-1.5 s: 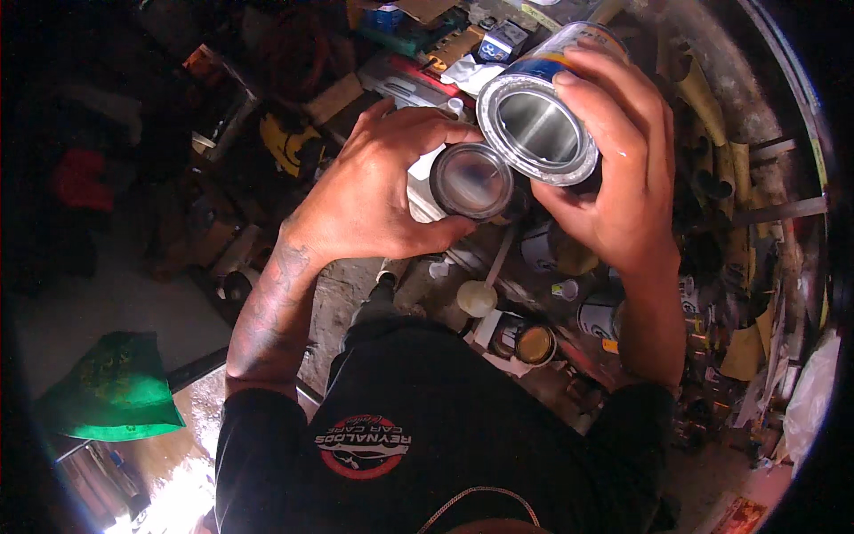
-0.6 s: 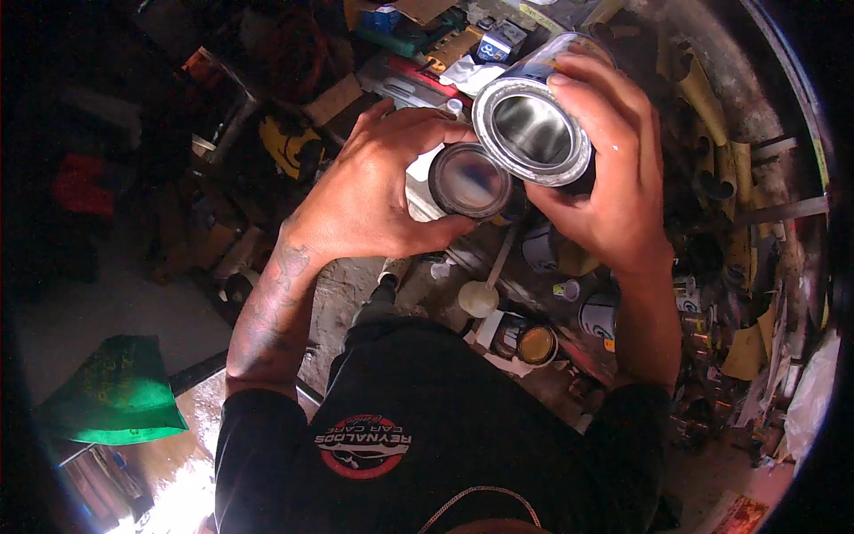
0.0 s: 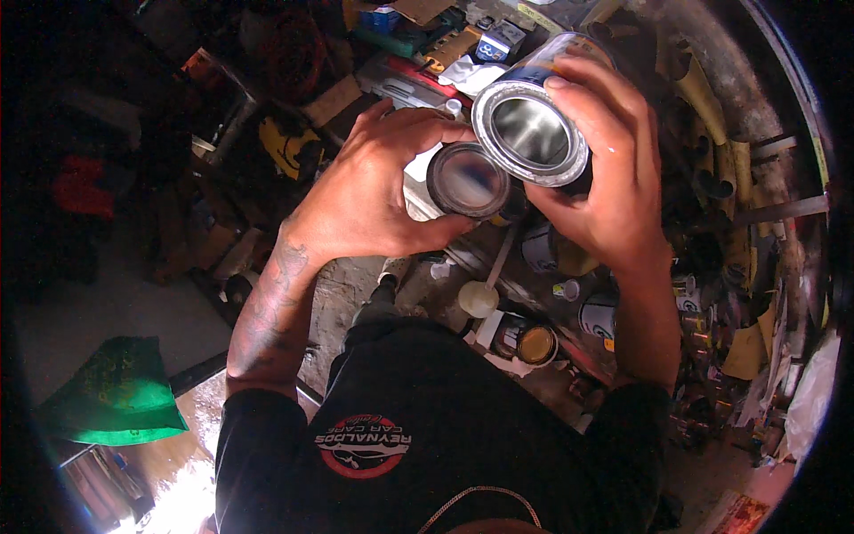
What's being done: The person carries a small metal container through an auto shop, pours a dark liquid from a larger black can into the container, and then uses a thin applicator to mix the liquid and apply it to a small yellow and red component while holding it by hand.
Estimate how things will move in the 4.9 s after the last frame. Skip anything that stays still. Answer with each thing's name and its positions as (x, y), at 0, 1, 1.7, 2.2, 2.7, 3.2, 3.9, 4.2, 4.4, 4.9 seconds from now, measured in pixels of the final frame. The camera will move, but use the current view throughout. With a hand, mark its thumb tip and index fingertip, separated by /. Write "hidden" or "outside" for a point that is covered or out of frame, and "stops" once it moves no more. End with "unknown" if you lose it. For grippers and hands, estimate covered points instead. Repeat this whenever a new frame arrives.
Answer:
small silver metal container: (468, 180) (445, 167) (399, 136) (406, 147) (384, 148) (327, 163) (335, 154) (331, 162) (332, 161) (347, 157)
larger can with blue and yellow label: (539, 113) (545, 130) (505, 161) (502, 89) (491, 141) (458, 177) (461, 168) stops
round metal can lid: hidden (475, 215) (475, 215) (475, 215) (475, 215) (475, 215) hidden hidden hidden (461, 177)
left hand: (453, 220)/(472, 133) (424, 204)/(447, 125) (389, 165)/(398, 103) (399, 174)/(403, 112) (379, 177)/(382, 114) (332, 185)/(328, 134) (343, 175)/(335, 126) (338, 180)/(330, 132) (339, 180)/(329, 130) (354, 178)/(345, 126)
right hand: (548, 157)/(552, 78) (518, 163)/(557, 97) (478, 210)/(513, 172) (483, 164)/(508, 98) (463, 196)/(494, 155) (430, 207)/(459, 191) (452, 236)/(469, 227) (460, 246)/(467, 236) (458, 238)/(469, 227) (442, 203)/(460, 196)

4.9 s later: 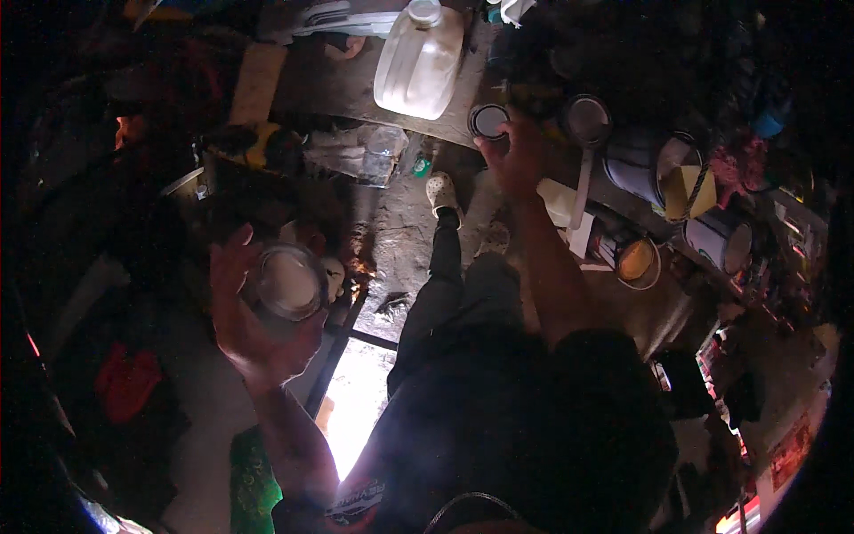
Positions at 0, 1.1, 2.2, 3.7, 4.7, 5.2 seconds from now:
small silver metal container: (287, 283) (262, 271) (298, 263) (403, 485) (443, 488) (512, 500)
round metal can lid: (491, 120) hidden (454, 101) hidden hidden hidden
left hand: (320, 299)/(246, 237) (297, 285)/(224, 223) (330, 283)/(261, 233) (405, 480)/(402, 491) (439, 486)/(449, 492) (508, 498)/(518, 504)
right hand: (475, 138)/(498, 119) (463, 82)/(471, 73) (500, 210)/(499, 177) (356, 450)/(345, 452) (416, 485)/(419, 487) (356, 427)/(356, 425)

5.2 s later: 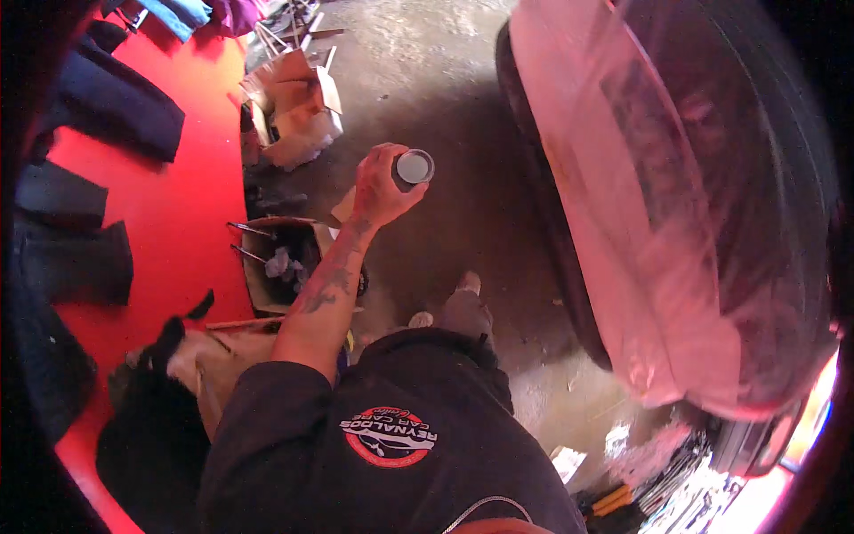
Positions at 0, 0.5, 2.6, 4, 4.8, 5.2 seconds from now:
small silver metal container: (414, 168) (373, 49) outside outside outside hidden
left hand: (422, 180)/(407, 147) (379, 54)/(361, 36) outside outside outside unknown
right hand: (501, 437)/(509, 432) (498, 98)/(500, 93) outside outside outside outside

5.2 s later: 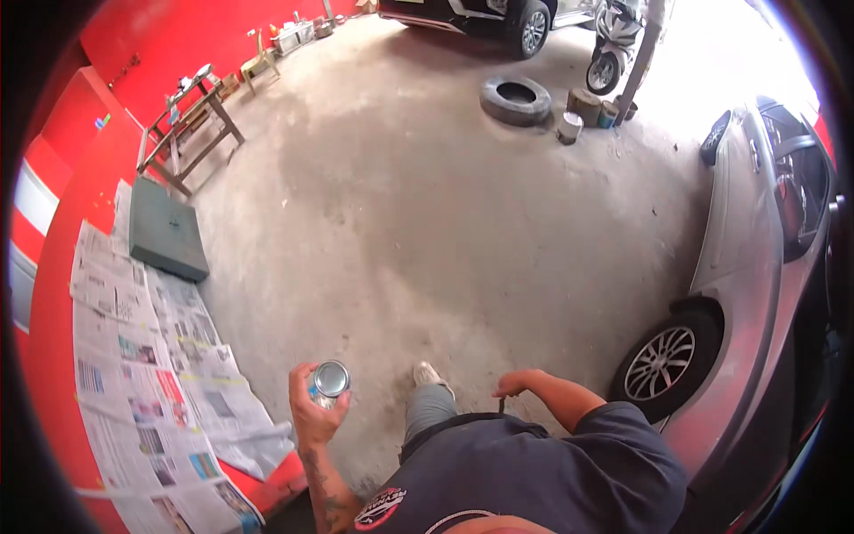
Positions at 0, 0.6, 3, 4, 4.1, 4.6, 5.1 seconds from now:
small silver metal container: (330, 380) (282, 154) (319, 3) outside outside outside outside
left hand: (342, 386)/(313, 359) (288, 162)/(275, 146) (320, 4)/(317, 2) outside outside outside outside
right hand: (488, 394)/(497, 392) (419, 254)/(428, 259) (391, 30)/(394, 31) outside outside (400, 9)/(399, 10) outside

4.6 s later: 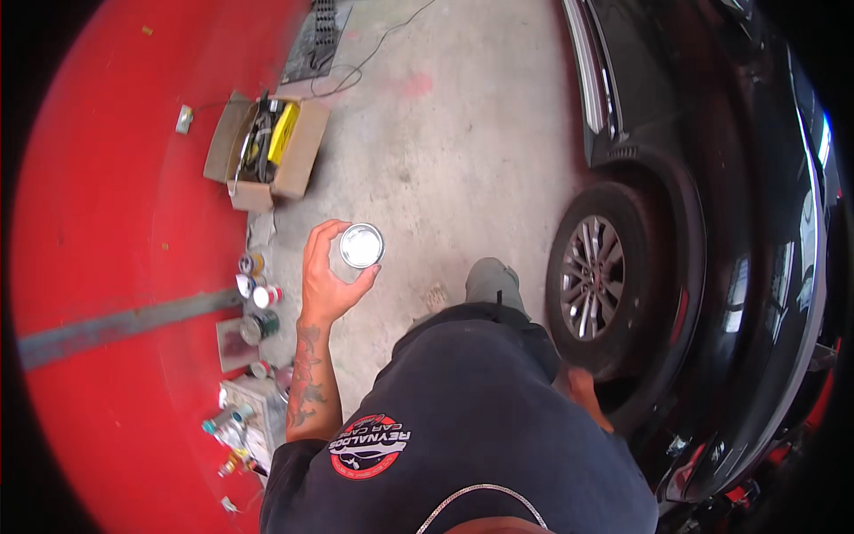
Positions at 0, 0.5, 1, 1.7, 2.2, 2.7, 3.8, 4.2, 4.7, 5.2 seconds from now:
small silver metal container: (360, 247) (391, 28) outside outside outside outside outside outside outside outside
left hand: (372, 260)/(350, 220) (400, 39)/(386, 13) unknown
right hand: (568, 362)/(567, 366) (571, 152)/(570, 153) (531, 86)/(532, 92) outside outside outside outside outside outside outside

